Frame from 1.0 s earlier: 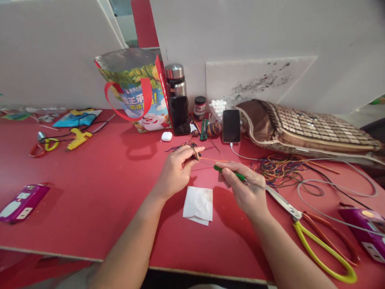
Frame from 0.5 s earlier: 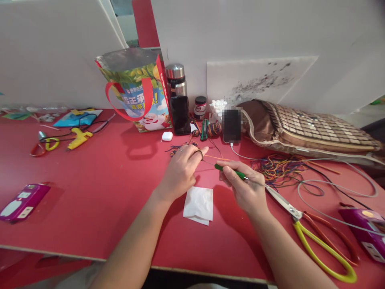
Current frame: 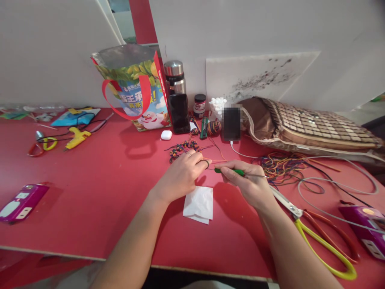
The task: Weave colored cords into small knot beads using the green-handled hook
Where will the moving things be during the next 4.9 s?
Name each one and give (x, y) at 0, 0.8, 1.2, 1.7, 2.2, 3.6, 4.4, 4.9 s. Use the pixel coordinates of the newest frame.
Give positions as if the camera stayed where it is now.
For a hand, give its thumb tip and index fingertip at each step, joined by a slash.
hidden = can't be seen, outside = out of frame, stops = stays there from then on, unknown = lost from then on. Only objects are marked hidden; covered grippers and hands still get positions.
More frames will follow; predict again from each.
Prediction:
green-handled crochet hook: (238, 172) (249, 167) (247, 168) (247, 168) (247, 167) (248, 168) (249, 168) (253, 168)
multicolored knotted cord piece: (206, 163) (201, 157) (203, 158) (207, 159) (208, 161) (210, 163) (211, 163) (215, 162)
left hand: (200, 170)/(207, 167) (207, 160)/(207, 147) (209, 159)/(207, 152) (211, 159)/(209, 154) (211, 160)/(209, 155) (212, 160)/(210, 157) (213, 160)/(211, 156) (219, 159)/(214, 155)
right hand: (221, 169)/(216, 171) (242, 160)/(237, 161) (240, 162)/(235, 161) (239, 161)/(237, 160) (240, 161)/(237, 160) (242, 163)/(237, 162) (243, 163)/(238, 161) (247, 161)/(239, 160)

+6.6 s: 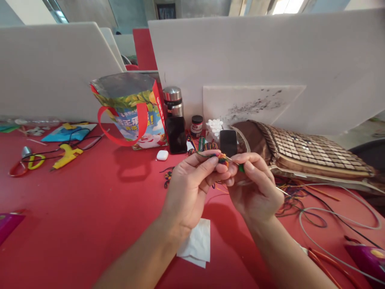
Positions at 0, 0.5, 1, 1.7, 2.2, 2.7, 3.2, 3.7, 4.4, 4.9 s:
green-handled crochet hook: (250, 173) (252, 174) (252, 176) (240, 200) (232, 198) (231, 200) (233, 200) stops
multicolored knotted cord piece: (222, 160) (221, 159) (222, 160) (208, 190) (209, 194) (209, 196) stops
left hand: (223, 155)/(220, 153) (222, 156)/(218, 153) (221, 156)/(220, 154) (210, 189)/(208, 185) (209, 191)/(209, 190) (213, 199)/(210, 196) (212, 195)/(210, 196) stops
right hand: (243, 162)/(237, 163) (244, 165)/(238, 165) (247, 165)/(241, 165) (229, 193)/(223, 190) (224, 194)/(219, 192) (223, 197)/(218, 194) (224, 197)/(220, 197) stops

